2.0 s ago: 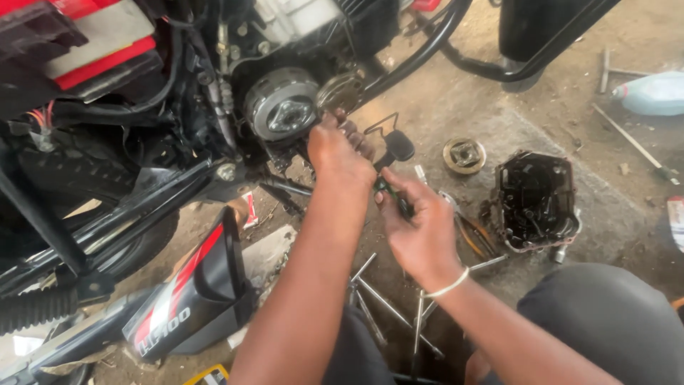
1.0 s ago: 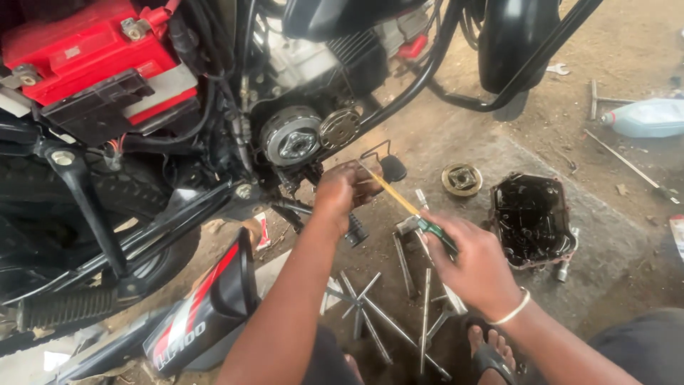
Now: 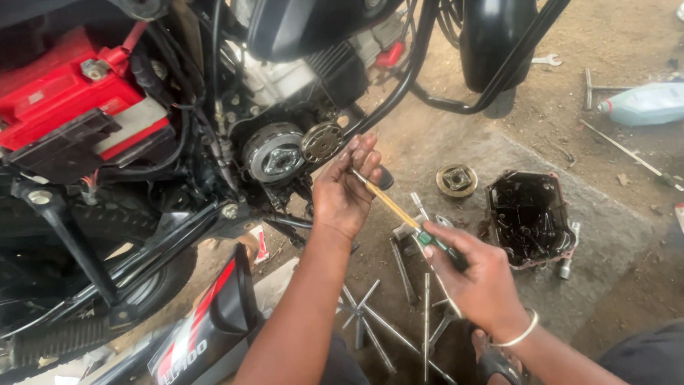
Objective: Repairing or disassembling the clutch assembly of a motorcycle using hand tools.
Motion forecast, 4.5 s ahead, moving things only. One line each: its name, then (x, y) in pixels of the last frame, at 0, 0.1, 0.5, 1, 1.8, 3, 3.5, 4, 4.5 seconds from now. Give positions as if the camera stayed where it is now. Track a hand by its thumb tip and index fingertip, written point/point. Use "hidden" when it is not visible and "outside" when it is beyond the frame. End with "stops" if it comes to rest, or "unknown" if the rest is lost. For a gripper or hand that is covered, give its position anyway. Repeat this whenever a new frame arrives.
screwdriver with green handle and yellow shaft: (407, 219) (409, 218) (411, 222) (391, 202) (375, 187) (381, 193) (379, 190) (380, 193) (392, 185)
left hand: (342, 154)/(359, 140) (344, 154)/(361, 137) (358, 162)/(376, 153) (347, 158)/(362, 153) (341, 147)/(351, 162) (315, 127)/(332, 139) (345, 158)/(347, 165) (385, 195)/(401, 196) (388, 179)/(403, 181)
right hand: (427, 251)/(425, 224) (429, 250)/(426, 226) (426, 250)/(423, 224) (406, 234)/(402, 212) (386, 212)/(388, 190) (390, 203)/(389, 211) (389, 197)/(393, 205) (399, 195)/(389, 207) (435, 222)/(434, 206)

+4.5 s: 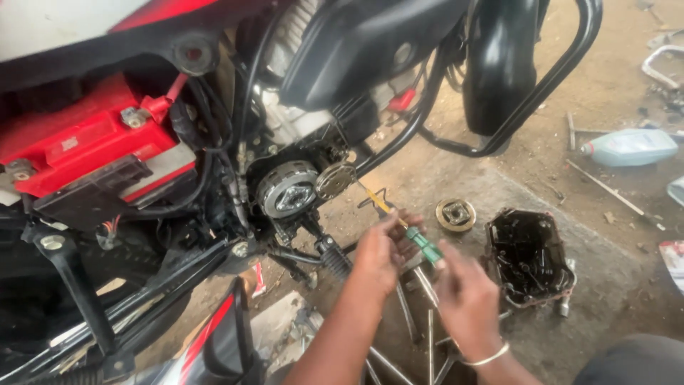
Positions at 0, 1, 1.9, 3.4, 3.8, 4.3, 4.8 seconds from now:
screwdriver with green handle and yellow shaft: (400, 221) (391, 222) (394, 218) (403, 223) (438, 282) (453, 361) hidden
dark grey cloth rag: hidden hidden hidden hidden hidden outside (382, 171)
left hand: (394, 214)/(410, 217) (386, 202)/(387, 209) (381, 198)/(389, 202) (314, 171)/(346, 177) outside outside (342, 343)/(339, 316)
right hand: (445, 261)/(443, 244) (423, 260)/(426, 263) (409, 250)/(408, 229) (413, 239)/(413, 223) (435, 315)/(442, 297) outside (388, 162)/(413, 153)

